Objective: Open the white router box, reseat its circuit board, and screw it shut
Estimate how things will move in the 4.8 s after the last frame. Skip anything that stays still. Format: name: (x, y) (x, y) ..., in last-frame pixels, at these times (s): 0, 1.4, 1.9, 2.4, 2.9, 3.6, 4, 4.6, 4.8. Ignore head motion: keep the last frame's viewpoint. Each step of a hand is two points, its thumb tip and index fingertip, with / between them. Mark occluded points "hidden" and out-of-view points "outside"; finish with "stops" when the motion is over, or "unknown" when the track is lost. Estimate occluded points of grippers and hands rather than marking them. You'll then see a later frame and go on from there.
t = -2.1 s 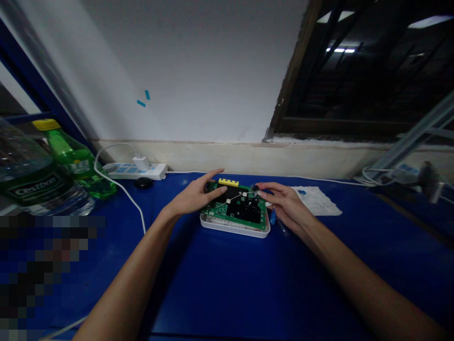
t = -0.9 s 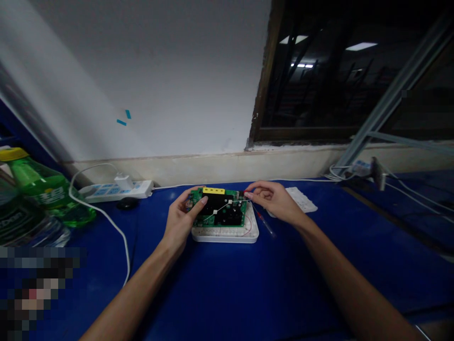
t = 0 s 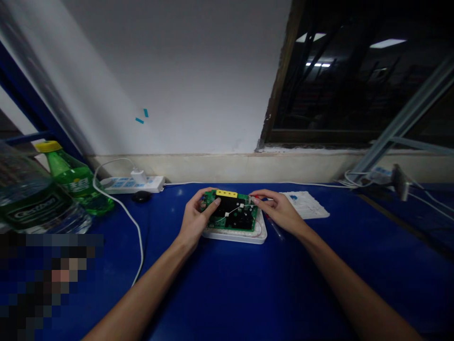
green circuit board: (231, 210) (234, 208) (230, 209) (229, 214) (230, 213) (235, 203) (235, 210) (237, 215) (238, 216)
left hand: (223, 198)/(217, 190) (216, 202)/(214, 190) (215, 205)/(210, 191) (215, 204)/(210, 190) (216, 203)/(210, 187) (212, 192)/(215, 196) (224, 205)/(219, 206) (226, 205)/(221, 204) (228, 207)/(222, 207)
right hand: (253, 200)/(249, 197) (259, 215)/(250, 201) (261, 221)/(246, 196) (256, 228)/(245, 206) (253, 211)/(248, 197) (254, 211)/(249, 208) (252, 206)/(252, 203) (254, 214)/(253, 200) (255, 211)/(254, 199)

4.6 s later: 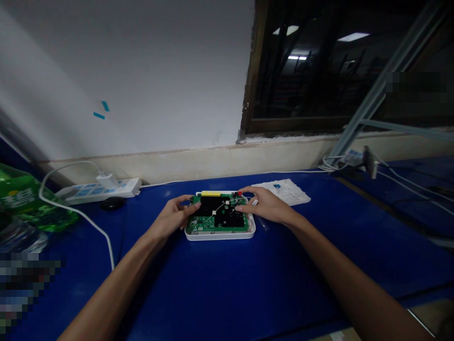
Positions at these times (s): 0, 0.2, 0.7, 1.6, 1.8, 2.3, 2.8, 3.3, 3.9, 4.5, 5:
green circuit board: (219, 212) (221, 213) (220, 217) (218, 218) (216, 219) (217, 219) (216, 219) (217, 221) (218, 221) (219, 222) (236, 221)
left hand: (206, 203)/(202, 202) (207, 205)/(203, 205) (207, 207)/(202, 209) (193, 202)/(192, 201) (195, 209)/(196, 203) (203, 219)/(199, 204) (202, 217)/(199, 202) (209, 220)/(203, 202) (211, 222)/(205, 202) (213, 215)/(208, 198) (246, 231)/(249, 211)
right hand: (237, 208)/(236, 195) (238, 206)/(237, 193) (239, 204)/(241, 203) (237, 203)/(236, 205) (236, 203)/(235, 204) (236, 203)/(235, 203) (235, 205)/(235, 200) (236, 206)/(236, 206) (236, 206)/(236, 199) (244, 202)/(243, 198) (260, 209)/(266, 206)

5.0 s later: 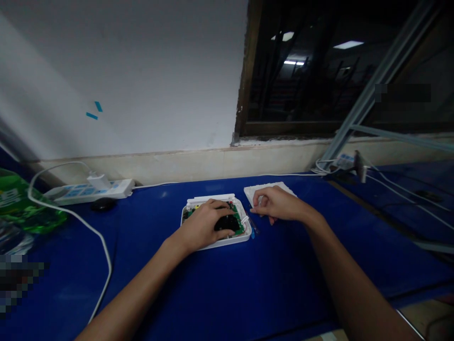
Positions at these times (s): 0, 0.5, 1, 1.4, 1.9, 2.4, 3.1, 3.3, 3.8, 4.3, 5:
white router cover: (270, 192) (270, 192) (270, 192) (270, 192) (270, 192) (270, 192) (272, 194) (272, 194) (272, 195) (250, 186) (223, 222)
red and clear screwdriver: (253, 224) (256, 222) (255, 212) (262, 189) (274, 188) (257, 218) stops
blue fiber connector: (253, 234) (253, 234) (253, 234) (253, 234) (253, 234) (249, 225) (244, 212) (245, 209) (243, 198) (237, 196) (230, 193)
left hand: (236, 233)/(240, 213) (232, 234)/(230, 200) (232, 234)/(228, 192) (232, 217)/(230, 194) (250, 212)/(252, 208) (231, 210)/(237, 214) (232, 203)/(237, 199) (237, 202)/(243, 196) (238, 201)/(242, 197) (228, 187)/(230, 187) (224, 192)/(221, 180)
right hand: (251, 212)/(257, 209) (255, 227)/(252, 214) (253, 219)/(252, 208) (265, 198)/(260, 191) (267, 188)/(264, 179) (246, 207)/(244, 190) (275, 206)/(271, 187) (278, 213)/(272, 189) (276, 210)/(272, 192) (263, 209)/(256, 188) (240, 240)/(229, 213)

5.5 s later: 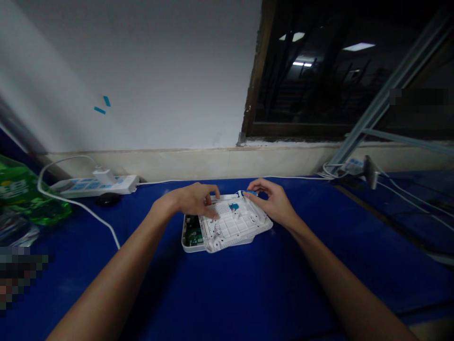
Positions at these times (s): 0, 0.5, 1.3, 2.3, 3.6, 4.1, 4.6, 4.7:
white router cover: (234, 223) (209, 227) (192, 201) (195, 197) (196, 200) (196, 203) (190, 206) (186, 206)
blue fiber connector: (250, 192) (255, 186) (248, 191) (230, 197) (222, 193) (224, 194) stops
left hand: (219, 217)/(220, 200) (205, 201)/(212, 194) (198, 176)/(200, 172) (205, 171)/(205, 167) (202, 174)/(205, 170) (204, 177)/(206, 172) stops
right hand: (245, 194)/(247, 191) (247, 189)/(249, 188) (244, 195)/(240, 187) (234, 200)/(230, 197) (230, 200)/(225, 200) stops

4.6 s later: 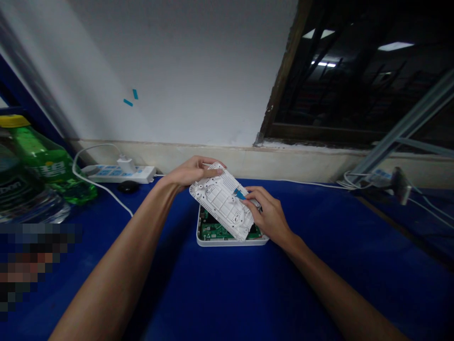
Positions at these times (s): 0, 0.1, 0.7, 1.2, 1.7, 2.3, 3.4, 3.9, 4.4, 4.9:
white router cover: (224, 200) (222, 200) (220, 205) (221, 197) (249, 198) (241, 195) (242, 191) (273, 184) (273, 185) (229, 218)
blue fiber connector: (240, 195) (239, 195) (235, 196) (238, 196) hidden hidden hidden (272, 197) (271, 197) hidden
left hand: (226, 174)/(227, 171) (225, 174)/(227, 170) (225, 179)/(225, 177) (224, 176)/(230, 161) (244, 188)/(274, 193) (216, 194)/(241, 166) (213, 194)/(225, 191) (215, 194)/(224, 195) (213, 192)/(222, 193) (188, 187)/(198, 186)
right hand: (245, 201)/(243, 201) (244, 201)/(243, 201) (240, 200)/(240, 200) (244, 203)/(244, 187) (248, 223)/(240, 191) (239, 232)/(239, 179) (237, 224)/(257, 171) (278, 184)/(253, 179) (274, 187)/(254, 178) (236, 252)/(224, 202)

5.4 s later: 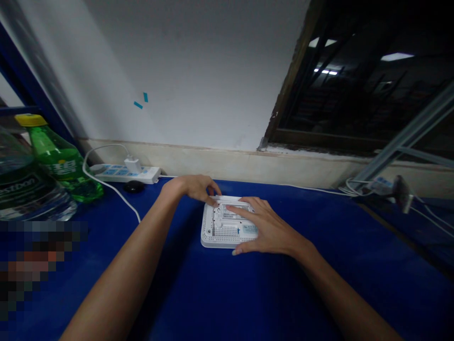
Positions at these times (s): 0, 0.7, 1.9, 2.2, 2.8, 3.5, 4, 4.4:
red and clear screwdriver: hidden hidden (277, 219) (280, 205) (271, 210) (278, 215) (262, 210) (243, 211)
left hand: (218, 208)/(222, 198) (212, 219)/(217, 193) (237, 217)/(240, 194) (244, 207)/(246, 192) (267, 190)/(262, 195) (242, 201)/(248, 204) (253, 214)/(254, 205) (261, 192)/(248, 187)
right hand: (239, 257)/(229, 208) (227, 244)/(227, 203) (279, 222)/(276, 213) (279, 208)/(274, 200) (269, 217)/(262, 205) (270, 211)/(269, 205) (261, 214)/(257, 207) (262, 209)/(256, 205)

